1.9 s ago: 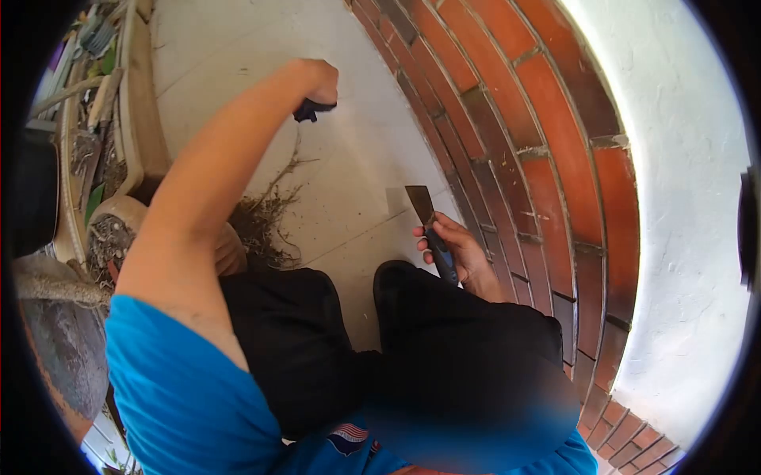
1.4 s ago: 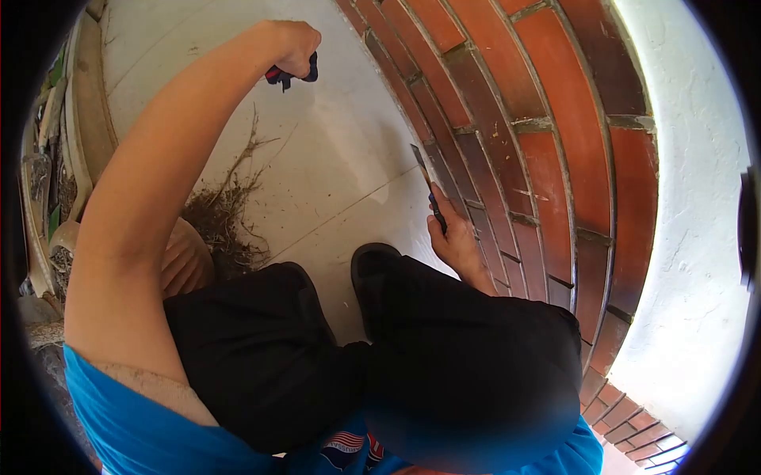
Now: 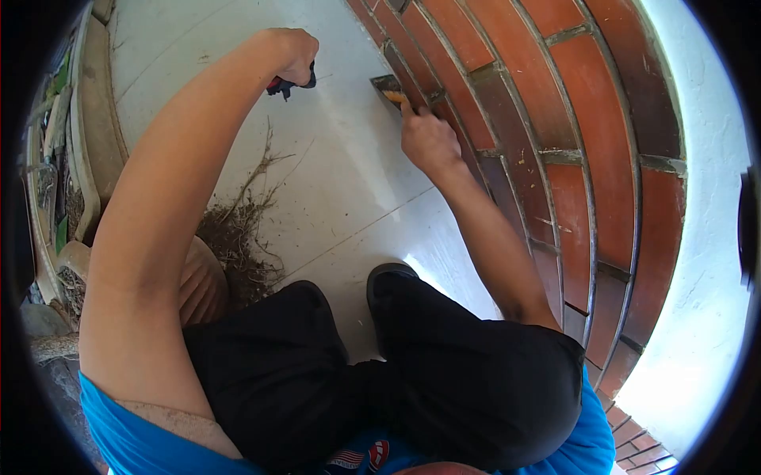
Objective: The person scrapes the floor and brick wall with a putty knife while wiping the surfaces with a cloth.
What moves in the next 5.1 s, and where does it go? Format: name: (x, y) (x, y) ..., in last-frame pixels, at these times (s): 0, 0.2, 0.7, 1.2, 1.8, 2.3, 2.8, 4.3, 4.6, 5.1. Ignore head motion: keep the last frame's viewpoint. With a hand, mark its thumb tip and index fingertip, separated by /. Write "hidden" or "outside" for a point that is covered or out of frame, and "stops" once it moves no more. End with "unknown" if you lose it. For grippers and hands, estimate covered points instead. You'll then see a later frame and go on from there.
putty knife with dark blue handle: (402, 103) (404, 109) (379, 67) (371, 54) (370, 49) (343, 9) outside stops
dark bunched cloth: (293, 81) (306, 74) (318, 44) (313, 38) (314, 34) (309, 35) (319, 31) (310, 35) stops
left hand: (294, 82)/(291, 63) (306, 72)/(302, 54) (307, 49)/(302, 37) (304, 45)/(298, 34) (303, 40)/(297, 34) (300, 42)/(292, 36) (311, 39)/(302, 33) (301, 44)/(292, 40) stops
right hand: (415, 131)/(412, 110) (412, 130)/(411, 109) (385, 83)/(387, 78) (381, 70)/(381, 70) (378, 67)/(377, 61) (350, 23)/(351, 21) (335, 2)/(335, 1) outside (334, 5)/(337, 3) (329, 2)/(330, 0)

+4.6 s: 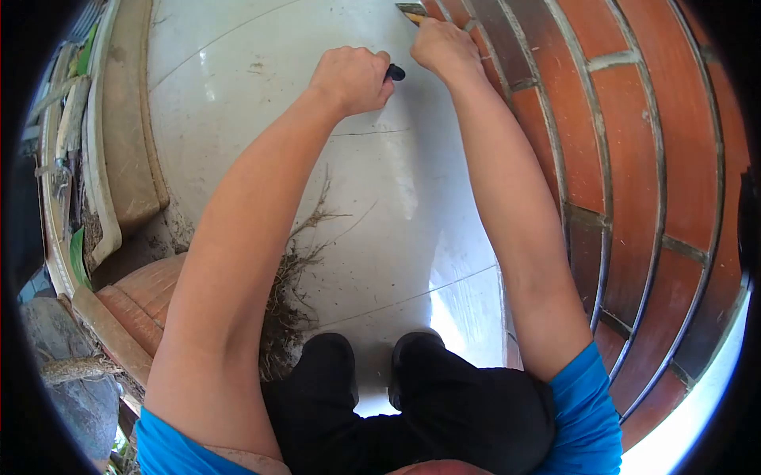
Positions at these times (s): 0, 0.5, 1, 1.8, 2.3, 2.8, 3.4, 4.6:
putty knife with dark blue handle: (421, 21) (418, 16) (453, 77) (498, 281) (493, 260) (491, 254) (479, 178) (465, 124)
dark bunched cloth: (392, 74) (398, 75) (370, 85) (375, 104) (370, 110) (378, 113) (356, 88) (392, 59)
left hand: (385, 83)/(373, 72) (385, 85)/(374, 73) (356, 90)/(348, 74) (370, 104)/(379, 81) (363, 110)/(371, 87) (374, 115)/(379, 91) (351, 91)/(352, 69) (383, 65)/(368, 54)
right hand: (428, 41)/(430, 37) (423, 35)/(422, 30) (460, 104)/(456, 91) (496, 307)/(504, 286) (495, 290)/(499, 265) (492, 282)/(498, 256) (484, 203)/(480, 190) (469, 145)/(465, 141)

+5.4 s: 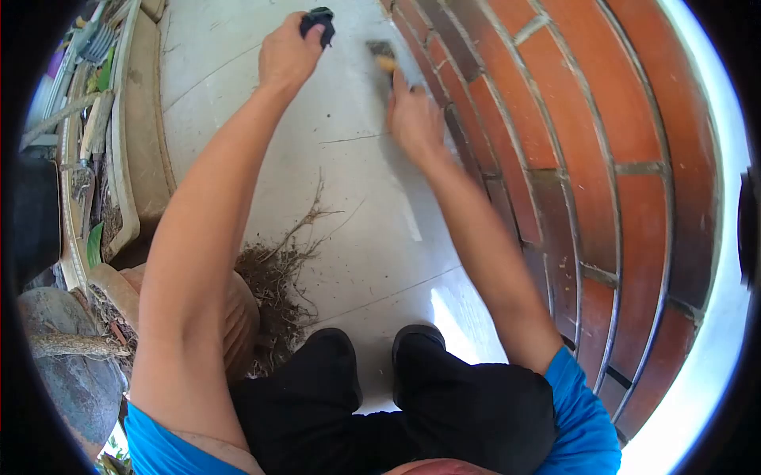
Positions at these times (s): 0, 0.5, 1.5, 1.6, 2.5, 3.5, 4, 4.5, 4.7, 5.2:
putty knife with dark blue handle: (390, 68) (449, 305) (455, 331) (460, 332) (466, 331) (471, 307) (486, 284) (482, 272) (471, 306) (518, 331)
dark bunched cloth: (316, 25) (461, 141) (356, 53) (386, 69) (461, 146) (356, 105) (407, 149) (425, 148) (414, 154) (404, 164)
left hand: (319, 27)/(305, 19) (448, 149)/(456, 131) (347, 62)/(356, 55) (370, 78)/(379, 69) (442, 153)/(464, 138) (347, 104)/(352, 94) (391, 148)/(408, 137) (404, 146)/(420, 137) (394, 147)/(409, 137) (389, 156)/(401, 149)
right hand: (396, 98)/(403, 75) (453, 326)/(461, 301) (458, 350)/(466, 327) (461, 351)/(471, 329) (463, 352)/(474, 326) (471, 336)/(478, 312) (485, 310)/(493, 289) (481, 297)/(491, 275) (469, 326)/(482, 307) (507, 344)/(537, 317)

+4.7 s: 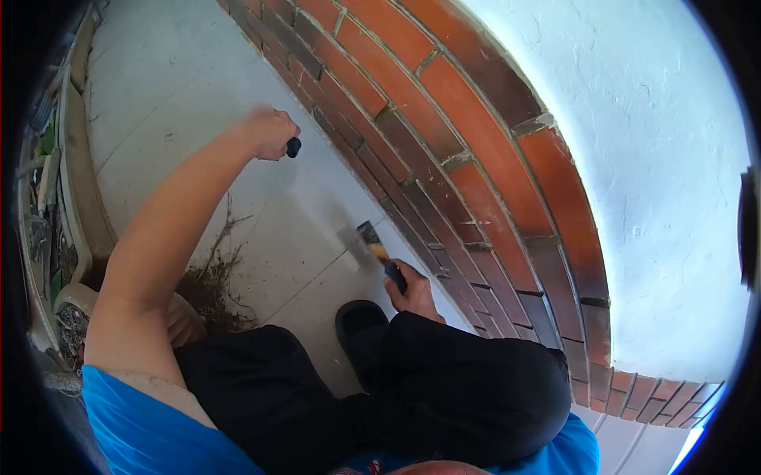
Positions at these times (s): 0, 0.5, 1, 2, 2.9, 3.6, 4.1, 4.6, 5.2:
putty knife with dark blue handle: (383, 258) (422, 250) (436, 238) (424, 224) (419, 217) (382, 264) (368, 274) stops
left hand: (275, 145)/(285, 136) (271, 152)/(281, 145) (270, 152)/(278, 147) (270, 153)/(276, 147) (271, 157)/(276, 149) (273, 155)/(280, 148) (269, 151)/(276, 148) stops
right hand: (389, 276)/(393, 256) (419, 267)/(431, 229) (440, 262)/(439, 229) (426, 243)/(427, 210) (420, 242)/(422, 207) (374, 283)/(381, 260) (369, 282)/(366, 274) (362, 297)/(378, 286) (363, 291)/(378, 288)

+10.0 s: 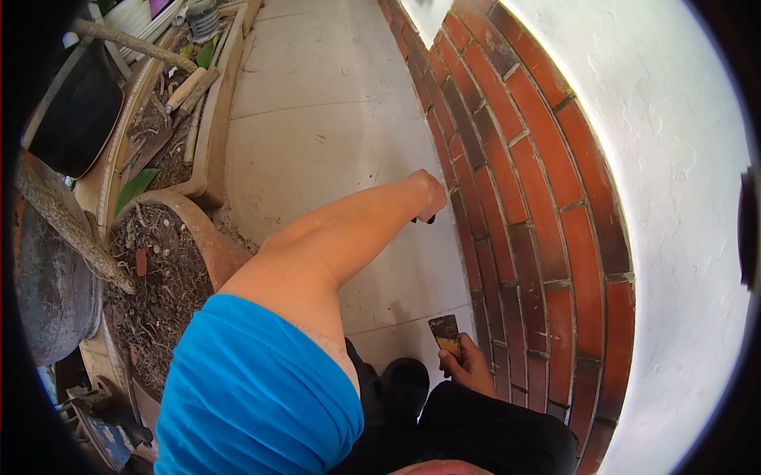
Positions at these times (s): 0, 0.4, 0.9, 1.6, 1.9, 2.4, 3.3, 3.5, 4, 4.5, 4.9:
putty knife with dark blue handle: (452, 349) (451, 349) (453, 350) (463, 338) (473, 337) (466, 303) (460, 269) (462, 276) (461, 257) stops
dark bunched cloth: (428, 218) (428, 219) (428, 219) (420, 207) (424, 196) (427, 204) (441, 213) (438, 214) stops
left hand: (419, 212)/(421, 209) (419, 212)/(420, 208) (418, 213)/(420, 208) (407, 201)/(413, 198) (410, 187)/(422, 188) (414, 199)/(428, 198) (426, 206)/(438, 208) (424, 208)/(436, 209) stops
right hand: (442, 353)/(446, 351) (442, 353)/(445, 351) (445, 351)/(446, 350) (459, 340)/(465, 319) (467, 336)/(477, 315) (461, 317)/(464, 295) (459, 276)/(462, 266) (462, 269)/(462, 270) (463, 246)/(460, 251) (460, 241)/(455, 247) (459, 240)/(457, 246)

